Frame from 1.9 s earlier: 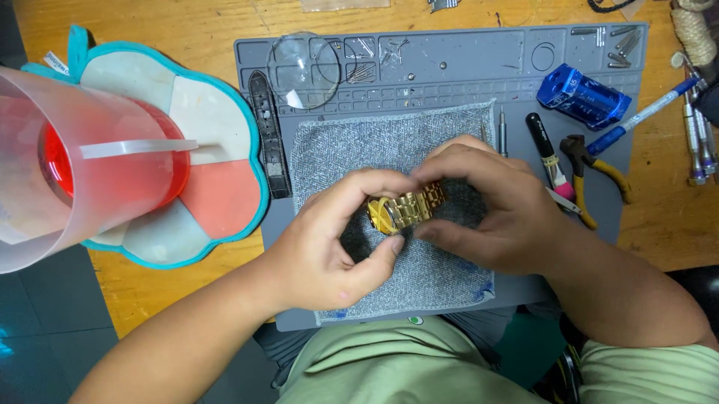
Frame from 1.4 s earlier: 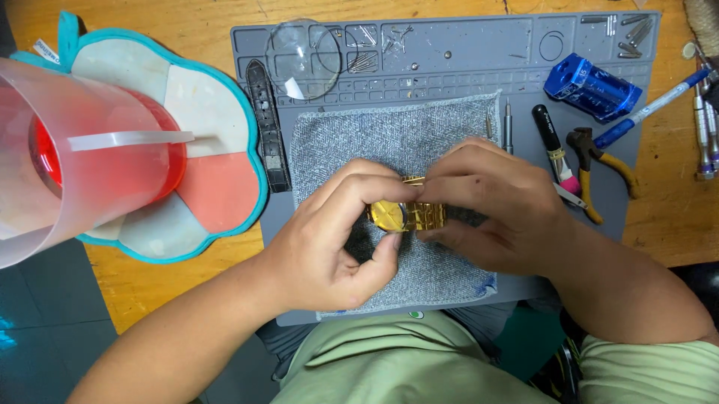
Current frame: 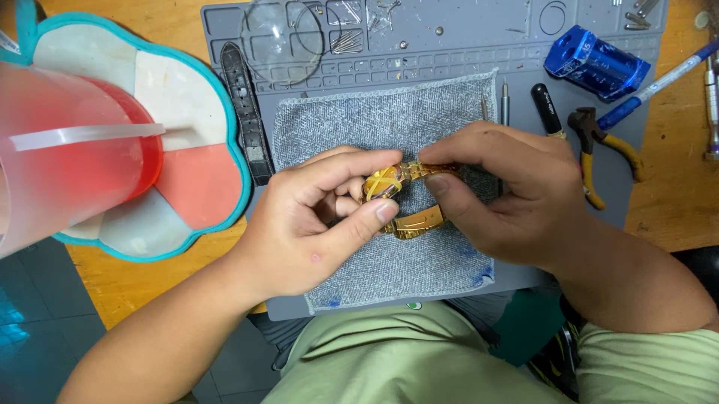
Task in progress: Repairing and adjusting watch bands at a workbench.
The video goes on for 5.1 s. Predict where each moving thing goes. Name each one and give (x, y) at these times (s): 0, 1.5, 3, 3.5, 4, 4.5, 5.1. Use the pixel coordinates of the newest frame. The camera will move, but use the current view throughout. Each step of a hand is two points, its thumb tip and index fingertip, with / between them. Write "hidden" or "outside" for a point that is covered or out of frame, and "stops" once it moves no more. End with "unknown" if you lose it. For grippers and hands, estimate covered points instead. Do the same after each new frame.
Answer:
gold metal-band wristwatch: (402, 196) (388, 163) (414, 223) (414, 231) (436, 223) (423, 218) (425, 217)
left hand: (383, 214)/(399, 167) (391, 209)/(396, 189) (398, 229)/(416, 187) (404, 212)/(413, 197) (422, 202)/(426, 195) (410, 198)/(425, 183) (412, 196)/(426, 188)
right hand: (434, 180)/(428, 161) (419, 201)/(419, 199) (438, 220)/(438, 168) (629, 45)/(638, 32) (519, 174)/(513, 150) (505, 175)/(484, 156) (558, 147)/(550, 118)

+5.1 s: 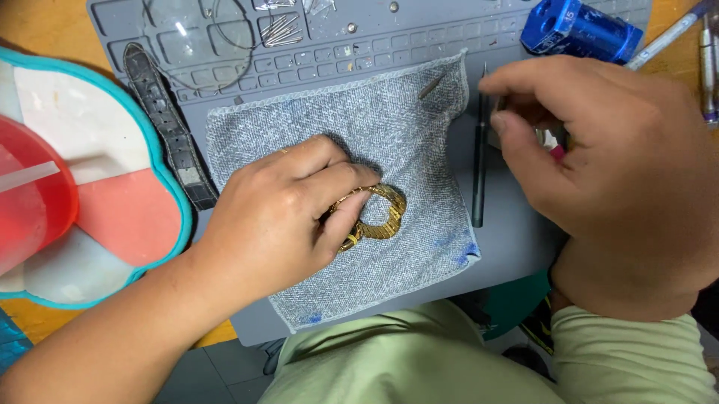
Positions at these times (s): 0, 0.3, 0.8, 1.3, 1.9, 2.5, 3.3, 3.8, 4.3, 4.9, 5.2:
gold metal-band wristwatch: (371, 214) (377, 224) (386, 235) (386, 237) (376, 232) (376, 226) (383, 230) stops
gray woven cloth: (353, 189) (353, 189) (359, 201) (361, 204) (365, 212) (360, 204) (365, 215) (364, 213) (361, 206) (359, 198) (364, 194)
left hand: (354, 192)/(368, 181) (361, 204)/(374, 192) (369, 215)/(378, 204) (370, 215)/(377, 207) (359, 215)/(365, 206) (358, 206)/(368, 196) (368, 212)/(371, 200) (369, 216)/(375, 203) (367, 216)/(373, 205) (371, 220)/(375, 212) (372, 219)/(371, 214)
right hand: (506, 122)/(495, 90) (529, 246)/(527, 242) (498, 311)/(493, 298) (509, 319)/(498, 302) (469, 179)/(465, 171) (481, 189)/(486, 187) (512, 175)/(502, 172) (488, 99)/(491, 81) unknown

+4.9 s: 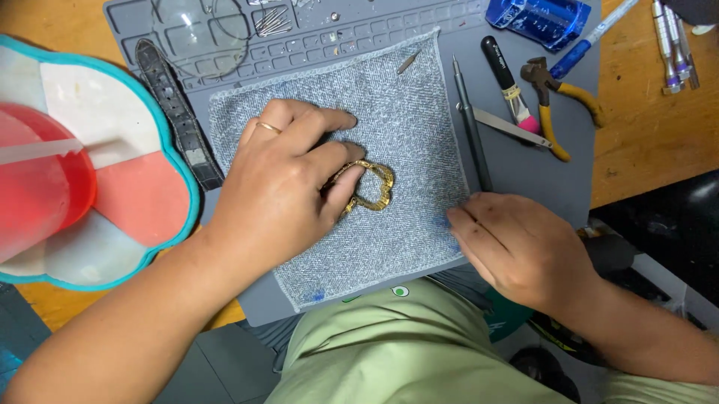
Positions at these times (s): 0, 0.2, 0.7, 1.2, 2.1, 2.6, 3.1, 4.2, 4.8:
gold metal-band wristwatch: (364, 186) (366, 186) (354, 175) (356, 177) (352, 180) (353, 182) (353, 184) (348, 192) (351, 191)
left hand: (353, 171)/(356, 162) (354, 171)/(352, 165) (346, 160)/(337, 163) (350, 159)/(339, 163) (346, 165)/(339, 165) (343, 165)/(345, 160) (351, 162)/(335, 170) (328, 166)/(337, 165) (329, 163)/(343, 161)
right hand: (464, 235)/(453, 211) (491, 201)/(474, 165) (375, 158)/(363, 141) (371, 160)/(362, 146) (372, 160)/(356, 151) (368, 159)/(359, 149) (369, 156)/(358, 148) (364, 165)/(352, 162) (376, 169)/(356, 167)

